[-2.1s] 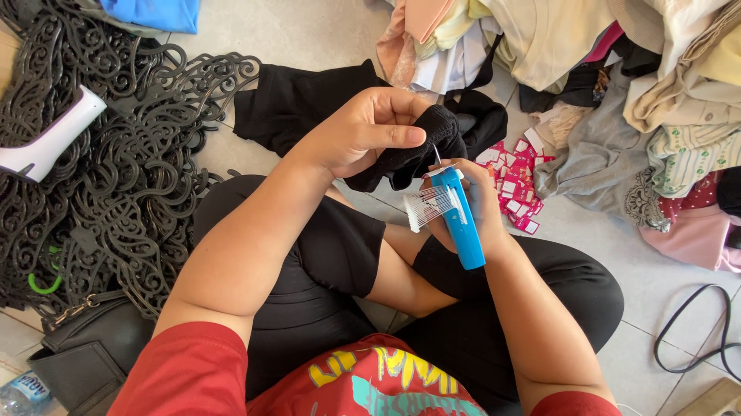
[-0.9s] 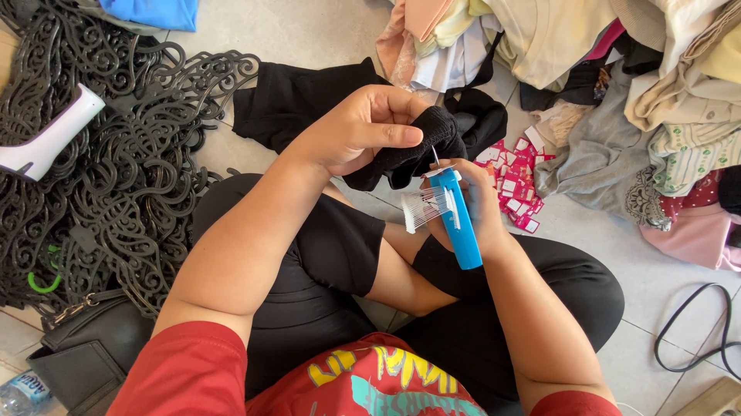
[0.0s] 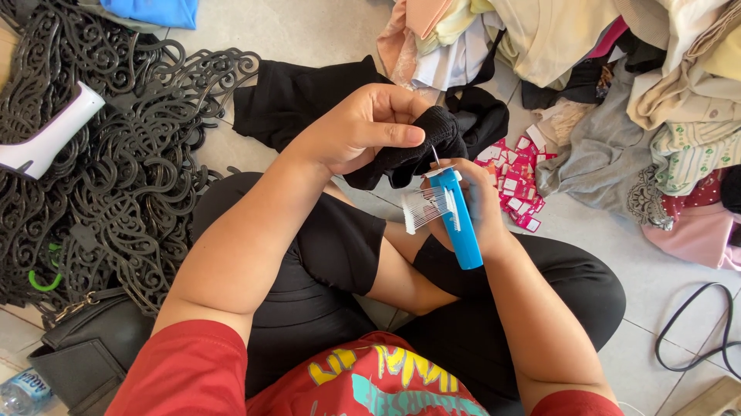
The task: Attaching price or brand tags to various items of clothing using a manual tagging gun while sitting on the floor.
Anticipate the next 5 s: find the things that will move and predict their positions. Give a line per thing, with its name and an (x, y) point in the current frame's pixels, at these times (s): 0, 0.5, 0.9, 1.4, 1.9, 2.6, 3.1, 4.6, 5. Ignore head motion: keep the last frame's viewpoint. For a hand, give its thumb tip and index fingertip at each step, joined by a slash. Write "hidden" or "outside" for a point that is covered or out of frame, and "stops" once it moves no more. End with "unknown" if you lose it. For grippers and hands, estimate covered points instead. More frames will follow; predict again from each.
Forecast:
black top: (347, 92) (346, 93) (346, 94) (347, 94) (349, 93) (361, 100) (367, 105) (361, 99) (361, 100)
pink and white price tag: (439, 171) (440, 171) (441, 173) (440, 175) (436, 178) (440, 181) (444, 188) (437, 184) (437, 184)
left hand: (423, 136)/(432, 129) (423, 136)/(432, 129) (423, 137)/(433, 134) (426, 145)/(435, 139) (428, 153)/(434, 145) (432, 153)/(440, 152) (439, 166)/(444, 155) (419, 144)/(441, 135) (419, 147)/(443, 136)
right hand: (422, 211)/(450, 163) (422, 216)/(452, 164) (422, 218)/(453, 164) (421, 220)/(452, 167) (418, 219)/(446, 170) (421, 215)/(452, 170) (421, 214)/(445, 183) (423, 227)/(440, 177) (423, 231)/(443, 178)

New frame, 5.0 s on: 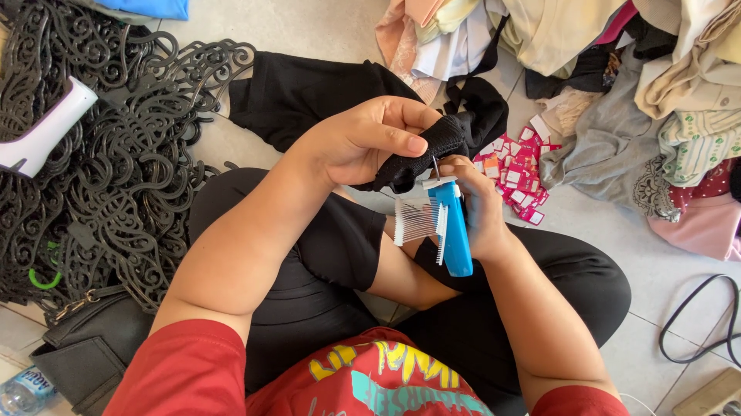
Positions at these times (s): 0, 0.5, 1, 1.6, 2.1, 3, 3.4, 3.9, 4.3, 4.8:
blue tagging gun: (453, 226) (453, 229) (450, 230) (452, 229) (473, 205) (482, 174) stops
black top: (359, 95) (360, 96) (362, 97) (364, 97) (359, 96) (347, 101) (348, 101) (344, 103) (342, 102) (336, 103)
pink and white price tag: (439, 181) (441, 183) (439, 186) (439, 184) (444, 162) (455, 119) (453, 121) (450, 131) stops
left hand: (420, 145)/(445, 133) (425, 151)/(446, 139) (427, 161)/(449, 148) (433, 176)/(451, 159) (442, 155)/(449, 133) (445, 145)/(462, 105) (445, 148)/(460, 113) (447, 153)/(464, 111) (447, 170)/(467, 107) (447, 158)/(463, 110)
right hand: (425, 230)/(445, 175) (423, 231)/(442, 179) (418, 232)/(443, 177) (420, 210)/(450, 173) (422, 213)/(442, 164) (457, 184)/(439, 166) (460, 185)/(450, 164) (456, 190)/(441, 198) (456, 190)/(442, 199) (461, 187)/(443, 193)

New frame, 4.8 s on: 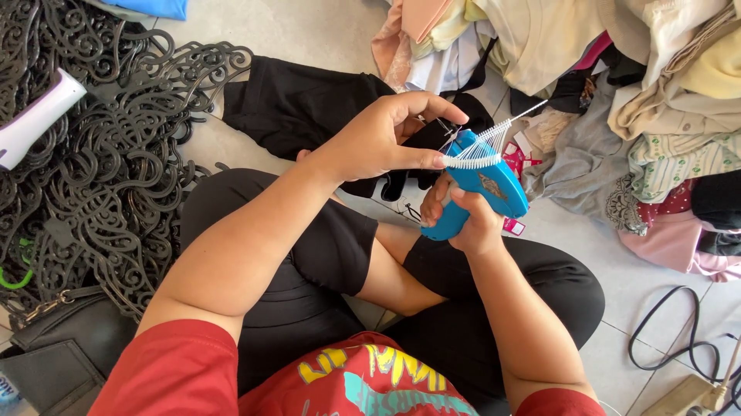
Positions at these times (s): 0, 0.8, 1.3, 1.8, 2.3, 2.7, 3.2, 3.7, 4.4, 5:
blue tagging gun: (477, 181) (466, 176) (470, 172) (472, 169) (469, 168) (484, 164) (537, 204) (518, 133) (497, 115) outside
black top: (344, 106) (338, 110) (337, 111) (339, 111) (337, 111) (398, 146) (393, 145) (386, 162) (395, 148) (467, 158)
pink and white price tag: (449, 139) (441, 124) (431, 123) (428, 119) (425, 116) (418, 99) (413, 99) hidden hidden (442, 101)
left hand: (447, 162)/(463, 118) (430, 145)/(447, 107) (427, 127)/(441, 87) (422, 124)/(434, 101) (418, 118)/(422, 106) (414, 102)/(410, 98) (408, 100)/(405, 97) (435, 151)/(453, 105) (421, 130)/(457, 68) (290, 38)/(306, 20)
right hand: (457, 191)/(439, 197) (477, 183)/(427, 170) (478, 179)/(436, 169) (478, 176)/(437, 168) (477, 172)/(435, 166) (492, 167)/(451, 161) (499, 217)/(496, 176) (484, 139)/(487, 122) (456, 140)/(469, 112) (711, 151)/outside

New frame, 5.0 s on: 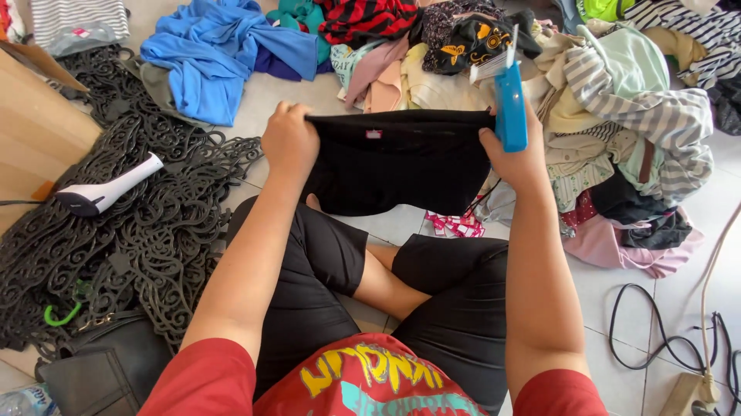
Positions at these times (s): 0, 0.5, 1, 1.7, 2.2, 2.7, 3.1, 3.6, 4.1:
blue tagging gun: (511, 106) (545, 81) (621, 66) (485, 111) (416, 151) (401, 153) (466, 111) (554, 54) (537, 67)
black top: (394, 162) (398, 135) (400, 131) (371, 121) (363, 113) (369, 126) (348, 108) (366, 116) (363, 116)
pink and white price tag: (374, 134) (386, 99) (426, 87) (409, 129) (402, 113) (395, 98) (389, 88) (397, 78) (363, 78)
left hand: (304, 124)/(311, 117) (294, 53)/(289, 74) (279, 35)/(292, 15) (370, 29)/(394, 16) (353, 27)/(375, 23) (373, 52)/(390, 52) (289, 12)/outside (261, 74)/(263, 59) (251, 42)/(255, 33)
right hand: (485, 129)/(491, 113) (513, 108)/(533, 82) (555, 112)/(598, 55) (451, 131)/(461, 109) (395, 172)/(397, 154) (382, 164)/(388, 132) (438, 131)/(446, 110) (530, 71)/(543, 41) (513, 88)/(524, 59)

